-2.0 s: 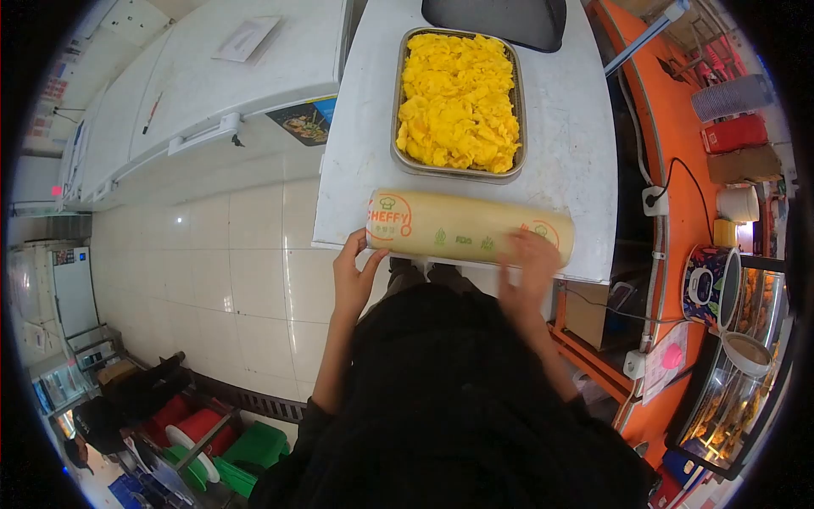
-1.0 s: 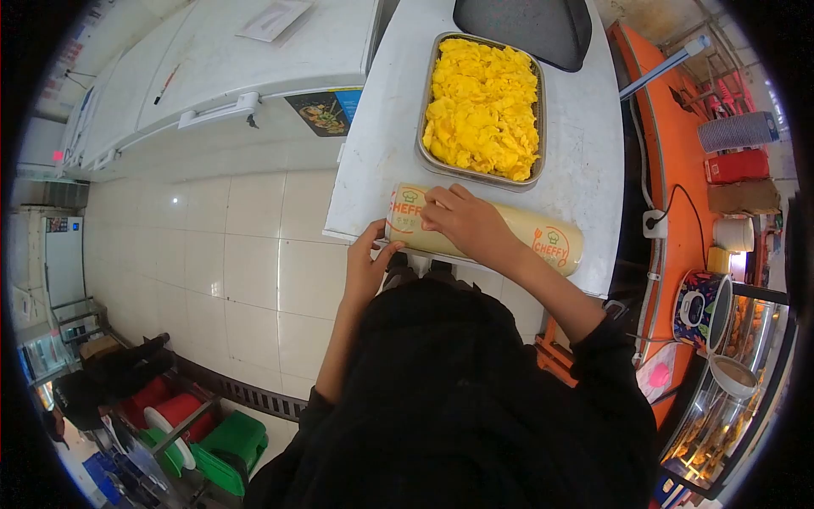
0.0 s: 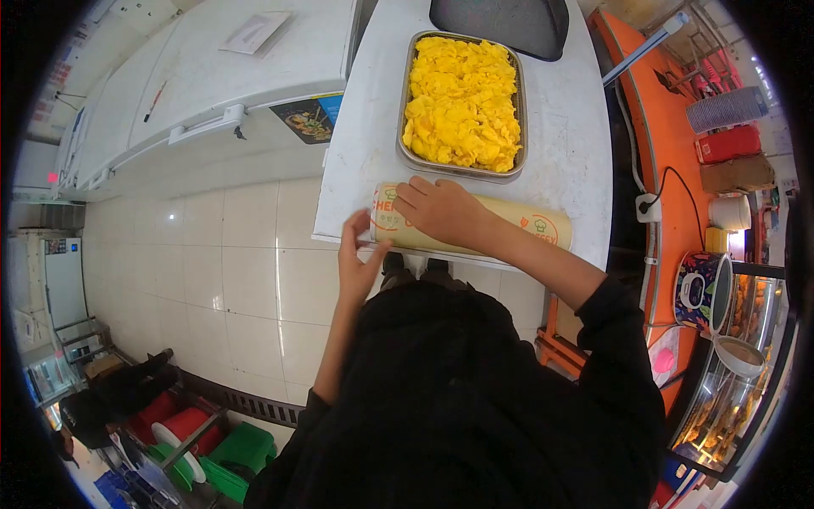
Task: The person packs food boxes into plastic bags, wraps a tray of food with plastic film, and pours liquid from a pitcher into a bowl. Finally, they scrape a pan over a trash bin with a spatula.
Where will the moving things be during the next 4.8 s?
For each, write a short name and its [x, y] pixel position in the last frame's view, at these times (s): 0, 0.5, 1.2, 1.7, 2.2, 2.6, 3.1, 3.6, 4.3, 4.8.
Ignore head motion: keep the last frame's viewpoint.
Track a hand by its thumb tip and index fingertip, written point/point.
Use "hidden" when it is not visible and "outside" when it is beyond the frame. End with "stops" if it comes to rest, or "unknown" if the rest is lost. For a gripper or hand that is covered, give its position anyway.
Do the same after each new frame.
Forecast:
roll of plastic cling film: [472, 223] [471, 226] [466, 222] [444, 227] [447, 223] [462, 209] [486, 142] [446, 201] [446, 201] [458, 222]
clear sheet of cling film: hidden hidden hidden [443, 242] [458, 232] [493, 167] outside [458, 97] [461, 111] [461, 111]
left hand: [391, 242]/[381, 219] [413, 223]/[417, 212] [423, 222]/[423, 218] [392, 211]/[393, 213] [387, 191]/[392, 194] [385, 92]/[392, 108] unknown
right hand: [414, 215]/[409, 205] [423, 229]/[420, 209] [473, 234]/[485, 221] [507, 239]/[516, 229] [539, 239]/[542, 246] [621, 171]/[617, 172] unknown

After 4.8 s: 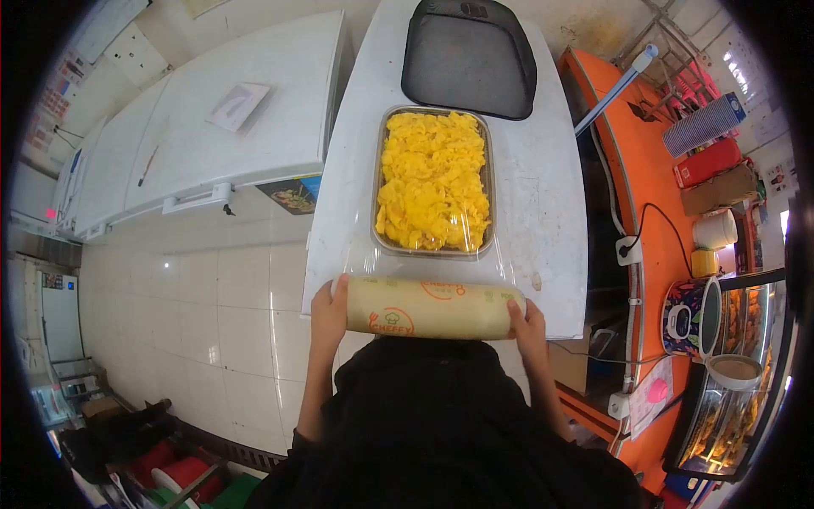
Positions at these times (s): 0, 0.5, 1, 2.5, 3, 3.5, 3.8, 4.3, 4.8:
roll of plastic cling film: [430, 308] [420, 317] [420, 317] [426, 313] [435, 331] [424, 315] [170, 409] [189, 100] [241, 31]
left hand: [345, 276]/[344, 290] [349, 264]/[321, 253] [354, 276]/[352, 275] [340, 287]/[331, 288] [359, 335]/[361, 340] [363, 458]/[323, 421] unknown
right hand: [512, 303]/[511, 305] [352, 250]/[332, 240] [355, 271]/[357, 267] [347, 283]/[343, 283] [365, 282]/[347, 262] [376, 280]/[366, 276] [379, 284]/[371, 283] [490, 254]/[483, 241] [469, 21]/[476, 12]

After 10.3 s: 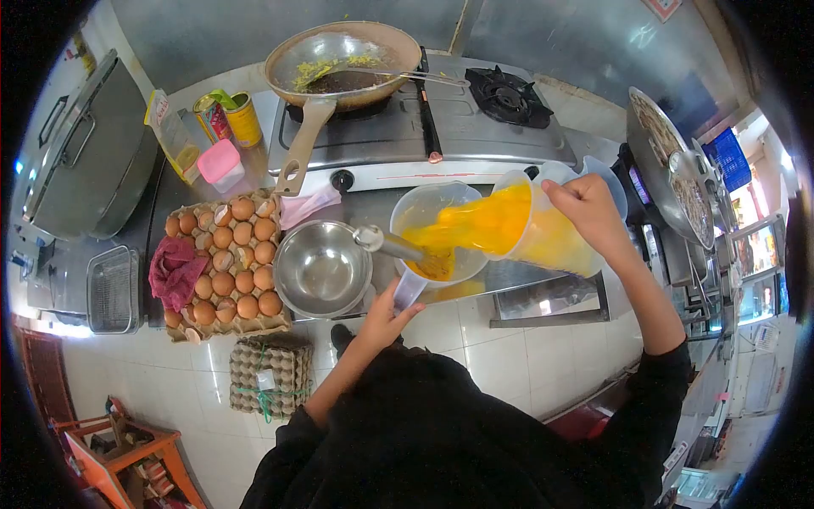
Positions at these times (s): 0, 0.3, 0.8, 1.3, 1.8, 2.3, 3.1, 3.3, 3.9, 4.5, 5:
narrow clear egg pitcher: [541, 227] [538, 212] [524, 209] [526, 272] [514, 228] stops
frying pan with beige handle: [342, 66] [342, 66] [342, 66] [342, 66] [342, 66] [342, 66] [340, 68] [340, 68] [332, 75] [659, 137] [595, 461]
silver metal spatula: [385, 74] [385, 74] [385, 74] [385, 74] [385, 74] [366, 71] [457, 90] [456, 99] [456, 99] hidden hidden
black slotted spatula with copper trim: [426, 104] [426, 104] [426, 104] [426, 104] [426, 104] [426, 104] [426, 104] [426, 104] [477, 29] outside outside
left hand: [424, 306]/[411, 283] [423, 305]/[409, 282] [426, 308]/[420, 287] [441, 298]/[430, 280] [421, 318]/[411, 297] [283, 135]/[301, 141] [311, 122]/[319, 130] [313, 120]/[320, 126] [289, 140]/[281, 146] outside outside
right hand: [546, 187]/[575, 217] [510, 188]/[547, 205] [456, 230]/[495, 235] [583, 263]/[578, 288] [573, 270]/[567, 267] [442, 81]/[430, 68] [472, 114]/[470, 127] [456, 113]/[475, 120] [479, 71]/[482, 83] outside outside

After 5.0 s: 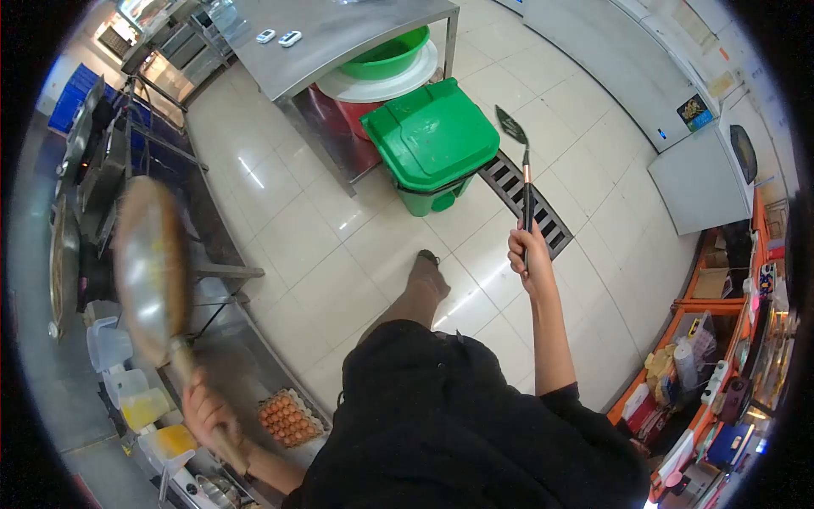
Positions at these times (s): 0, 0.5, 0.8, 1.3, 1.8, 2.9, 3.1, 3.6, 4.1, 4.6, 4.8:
frying pan with beige handle: [151, 270] [348, 244] [365, 233] [382, 210] [417, 152] [431, 148] [430, 145] stops
black slotted spatula with copper trim: [525, 176] [560, 149] [536, 132] [530, 124] [472, 136] [457, 112] [461, 138] [464, 136] [470, 129] [467, 123] [439, 111]
left hand: [188, 386]/[190, 387] [366, 262]/[366, 270] [411, 243]/[412, 249] [428, 233]/[427, 237] [450, 188]/[446, 196] [447, 179]/[463, 186] [446, 175]/[461, 184] [442, 175]/[458, 185] [442, 175]/[458, 182] stops
right hand: [516, 232]/[520, 228] [567, 185]/[567, 184] [547, 161]/[550, 156] [553, 145]/[552, 147] [517, 126]/[507, 121] [475, 111]/[465, 106] [485, 134]/[475, 128] [487, 132]/[478, 127] [485, 125]/[478, 121] [482, 117]/[478, 116] [457, 109]/[458, 110]

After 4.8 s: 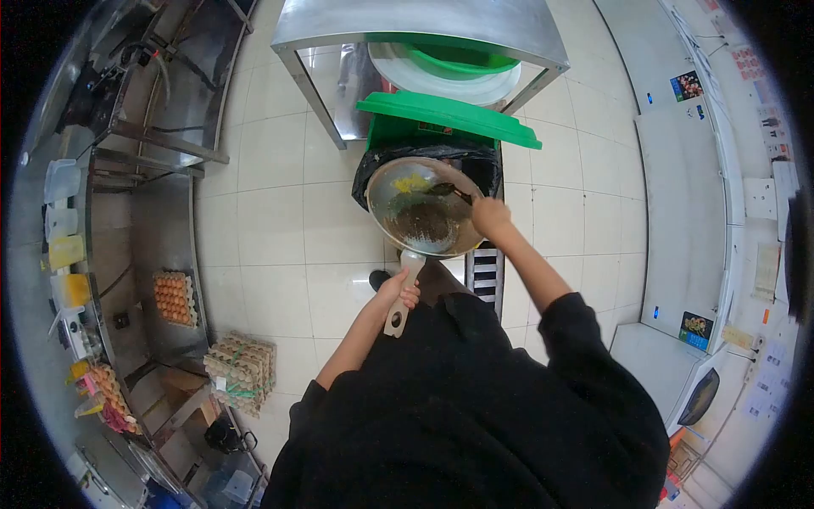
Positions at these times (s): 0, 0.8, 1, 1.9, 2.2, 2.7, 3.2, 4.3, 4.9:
frying pan with beige handle: [426, 207] [434, 202] [437, 219] [441, 225] [440, 225] [439, 227] [439, 227] [444, 228] [448, 227]
black slotted spatula with copper trim: [463, 196] [480, 215] [459, 215] [450, 200] [465, 215] [471, 202] [460, 202] [468, 229] [463, 250]
left hand: [407, 263]/[415, 280] [425, 251]/[424, 265] [432, 272]/[429, 286] [431, 280]/[432, 292] [430, 278]/[433, 290] [430, 282]/[430, 295] [432, 281]/[431, 295] stops
right hand: [478, 213]/[480, 212] [495, 230]/[496, 229] [477, 236]/[476, 228] [463, 225]/[465, 215] [475, 233]/[476, 218] [469, 218]/[474, 208] [470, 222]/[473, 213] [480, 247]/[480, 231] [503, 259]/[486, 253]

